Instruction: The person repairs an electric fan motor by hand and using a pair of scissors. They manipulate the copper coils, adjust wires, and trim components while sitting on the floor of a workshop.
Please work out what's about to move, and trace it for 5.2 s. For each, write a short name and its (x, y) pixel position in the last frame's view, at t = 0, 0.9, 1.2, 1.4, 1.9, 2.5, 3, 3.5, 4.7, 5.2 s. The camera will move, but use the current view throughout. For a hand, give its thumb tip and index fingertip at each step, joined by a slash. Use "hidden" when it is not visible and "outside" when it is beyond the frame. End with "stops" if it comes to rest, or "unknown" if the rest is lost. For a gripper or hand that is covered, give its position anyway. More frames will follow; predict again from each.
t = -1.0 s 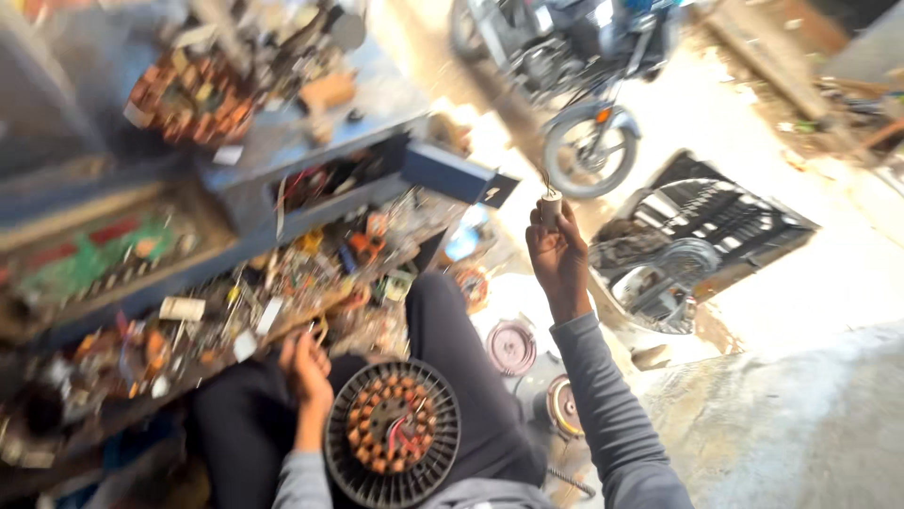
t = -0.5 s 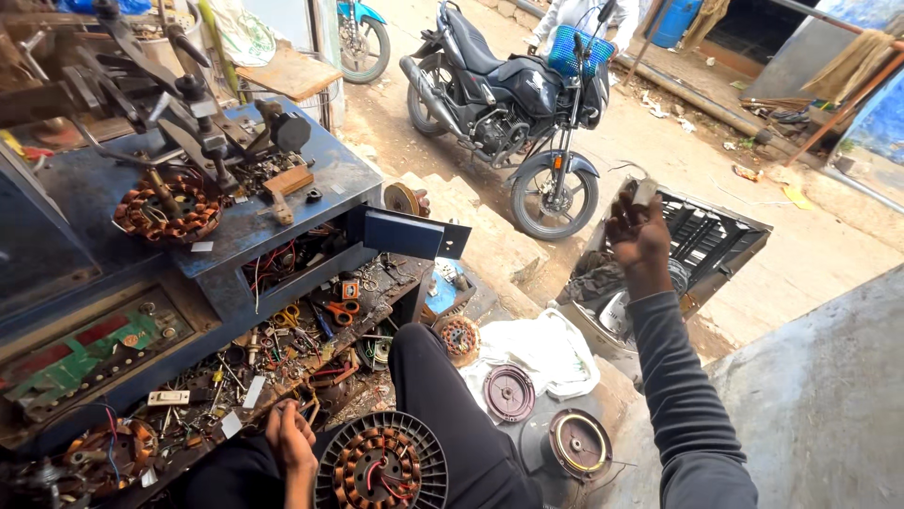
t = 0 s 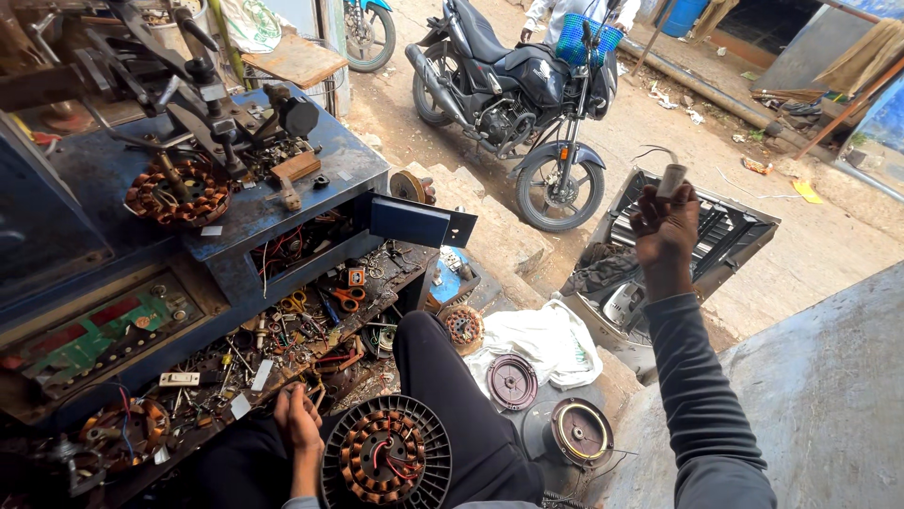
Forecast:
white cylindrical capacitor: (671, 181) (611, 281) (609, 304) (614, 307) (636, 309) (647, 305) (651, 308) (647, 310) (315, 273) (315, 273)
left hand: (297, 387)/(302, 388) (283, 378)/(294, 382) (287, 382)/(294, 383) (285, 380)/(292, 383) (285, 380)/(292, 385) (281, 380)/(290, 382) (284, 377)/(295, 390) (291, 369)/(303, 383) (334, 349)/(345, 361) (348, 340)/(357, 347)
right hand: (689, 188)/(681, 182) (625, 285)/(617, 281) (614, 309)/(620, 304) (617, 312)/(622, 309) (639, 311)/(646, 310) (654, 310)/(658, 308) (659, 313)/(663, 309) (655, 314)/(659, 310) (376, 304)/(377, 287) (369, 335)/(363, 329)

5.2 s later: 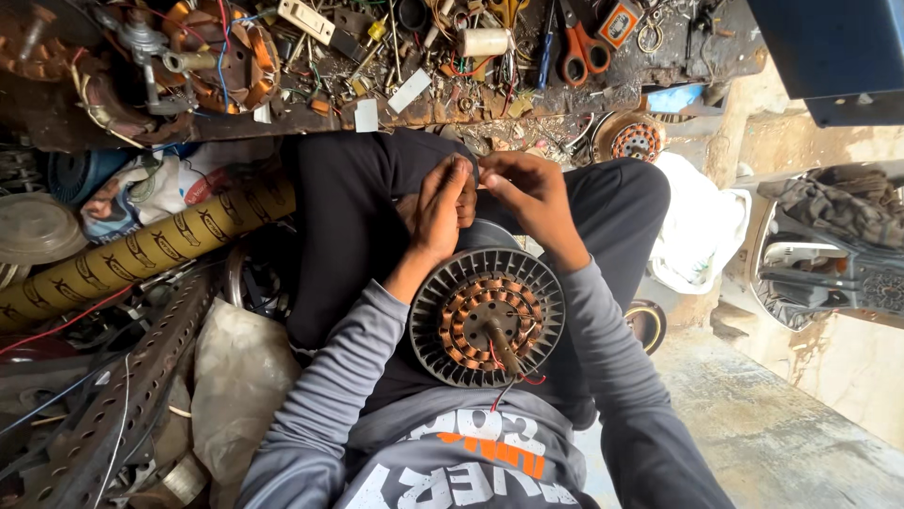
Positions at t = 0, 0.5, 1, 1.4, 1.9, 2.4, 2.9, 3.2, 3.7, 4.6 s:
short thin wire: (476, 164) (479, 164) (479, 165) (494, 165) (499, 162) (505, 160) (496, 161) (487, 156) (483, 155) hidden
left hand: (461, 164)/(466, 179) (470, 167)/(475, 182) (472, 170)/(474, 182) (479, 177)/(483, 189) (469, 156)/(474, 154) (497, 171)/(505, 167) (492, 171)/(499, 172) (480, 163)/(484, 170) (477, 160)/(482, 163) (465, 147)/(467, 159)
right hand: (492, 179)/(488, 165) (487, 170)/(481, 166) (489, 170)/(483, 166) (522, 144)/(524, 155) (575, 138)/(575, 149) (516, 150)/(520, 158) (522, 144)/(526, 151) (524, 143)/(528, 149) (522, 148)/(527, 150) (502, 170)/(504, 171)

